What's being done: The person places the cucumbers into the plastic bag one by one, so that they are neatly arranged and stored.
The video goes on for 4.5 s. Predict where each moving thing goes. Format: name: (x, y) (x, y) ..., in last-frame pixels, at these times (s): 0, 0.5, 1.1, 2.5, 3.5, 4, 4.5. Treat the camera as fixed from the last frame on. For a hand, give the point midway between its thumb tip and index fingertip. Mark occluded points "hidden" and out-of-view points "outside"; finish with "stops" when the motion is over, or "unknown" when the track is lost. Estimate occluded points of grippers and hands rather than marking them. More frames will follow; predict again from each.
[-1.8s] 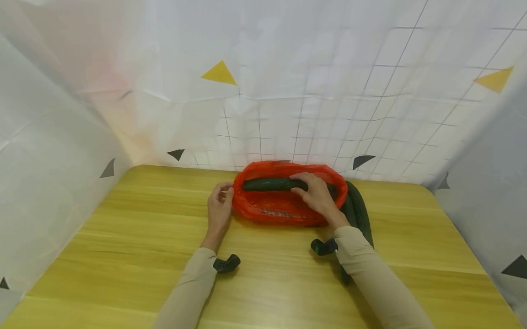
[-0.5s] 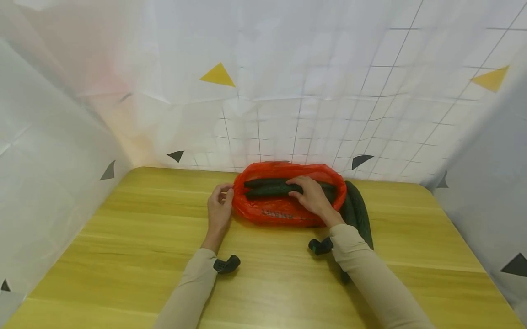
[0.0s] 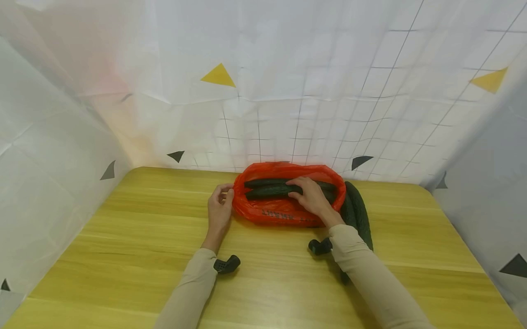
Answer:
right hand: (293, 189) (293, 190) (296, 188) (323, 191) (351, 189) (361, 187) (368, 191)

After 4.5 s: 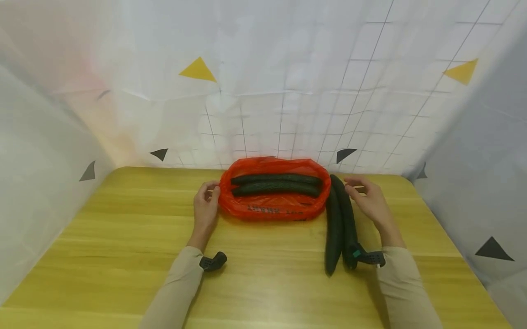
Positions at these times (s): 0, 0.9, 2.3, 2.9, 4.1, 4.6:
dark green cucumber: (348, 220) (348, 220) (348, 220) (344, 218) (355, 189) (361, 176)
right hand: (352, 184) (358, 197) (351, 200) (349, 201) (374, 173) (383, 164)

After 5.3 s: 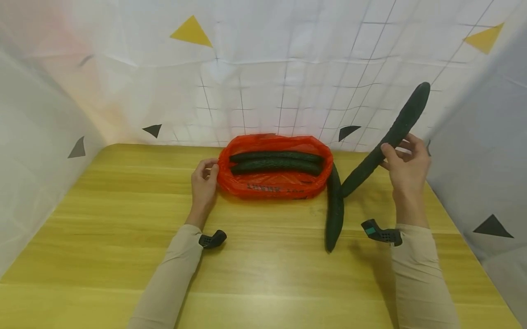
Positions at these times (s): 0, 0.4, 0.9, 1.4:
dark green cucumber: (390, 143) (393, 137) (394, 132) (381, 133)
right hand: (397, 138) (398, 136) (399, 133) (384, 135)

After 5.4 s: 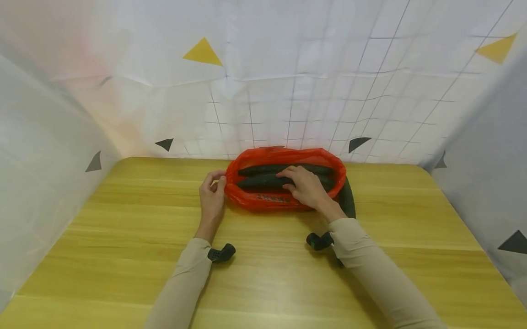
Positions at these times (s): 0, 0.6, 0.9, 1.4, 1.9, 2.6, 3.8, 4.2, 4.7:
dark green cucumber: (348, 208) (348, 208) (348, 208) (348, 208) (348, 208) (348, 208) (358, 227) (361, 227) (364, 217)
right hand: (285, 181) (285, 186) (285, 187) (295, 185) (308, 188) (335, 181) (350, 193) (353, 194) (360, 188)

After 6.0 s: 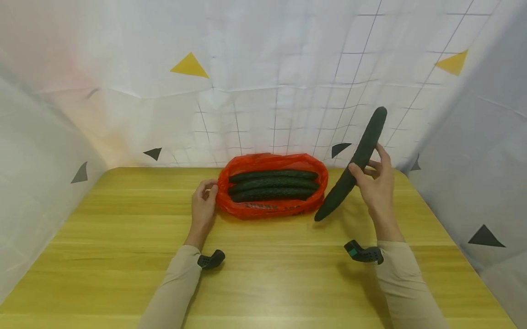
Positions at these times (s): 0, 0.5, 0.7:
dark green cucumber: (357, 166) (368, 154) (367, 153)
right hand: (369, 155) (378, 149) (378, 148)

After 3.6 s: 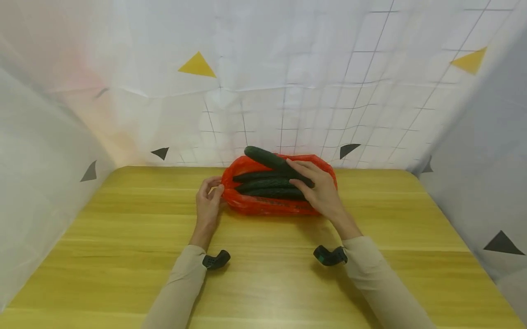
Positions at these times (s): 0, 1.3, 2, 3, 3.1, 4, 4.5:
dark green cucumber: hidden (275, 189) (276, 194) (276, 199) (276, 198) (279, 206) (279, 205)

